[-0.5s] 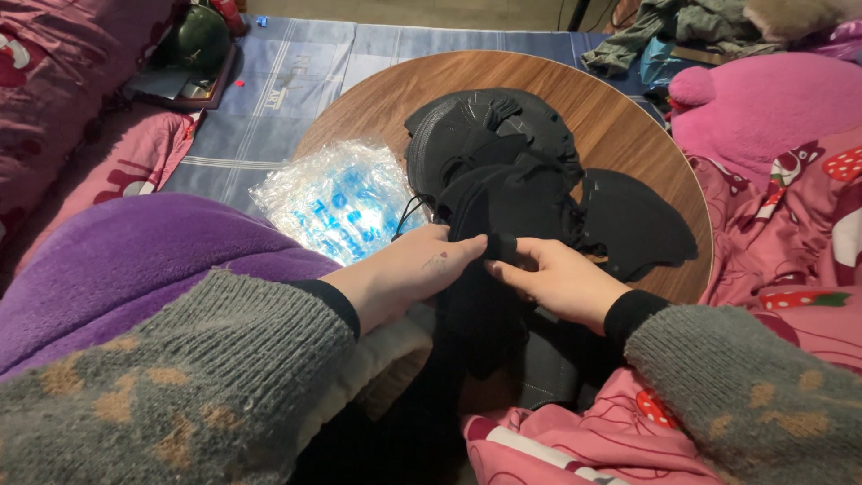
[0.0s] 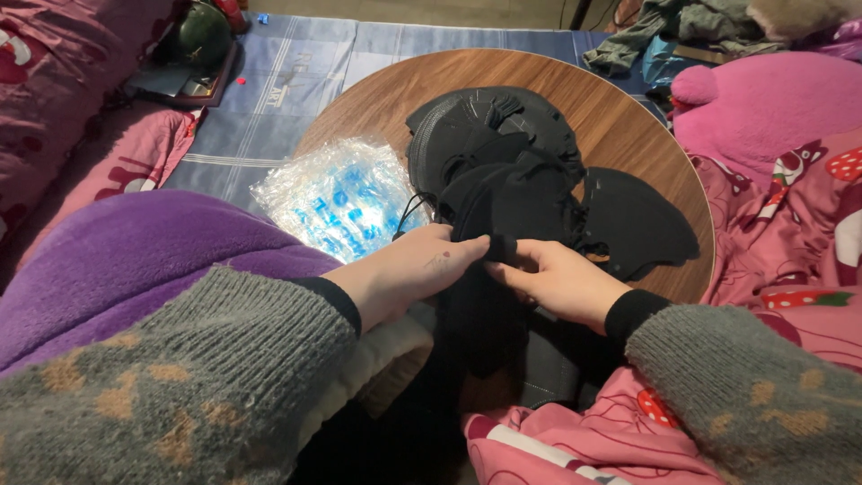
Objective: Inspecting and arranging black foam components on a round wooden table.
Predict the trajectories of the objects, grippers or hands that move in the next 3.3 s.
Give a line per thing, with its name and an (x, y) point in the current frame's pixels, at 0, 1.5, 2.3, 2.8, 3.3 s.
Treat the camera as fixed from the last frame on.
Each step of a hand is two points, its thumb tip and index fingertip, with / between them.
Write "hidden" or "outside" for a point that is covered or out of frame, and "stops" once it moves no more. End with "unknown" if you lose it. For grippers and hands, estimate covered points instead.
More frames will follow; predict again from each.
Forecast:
black foam pad: (488, 291) (488, 254) (500, 232) stops
left hand: (499, 231)/(448, 240) (518, 207)/(488, 232) (532, 212)/(504, 236) (525, 214)/(507, 243) (505, 240)/(495, 258)
right hand: (486, 272)/(492, 290) (495, 245)/(499, 241) (517, 188)/(527, 186) (501, 192)/(505, 167) (504, 195)/(498, 163)

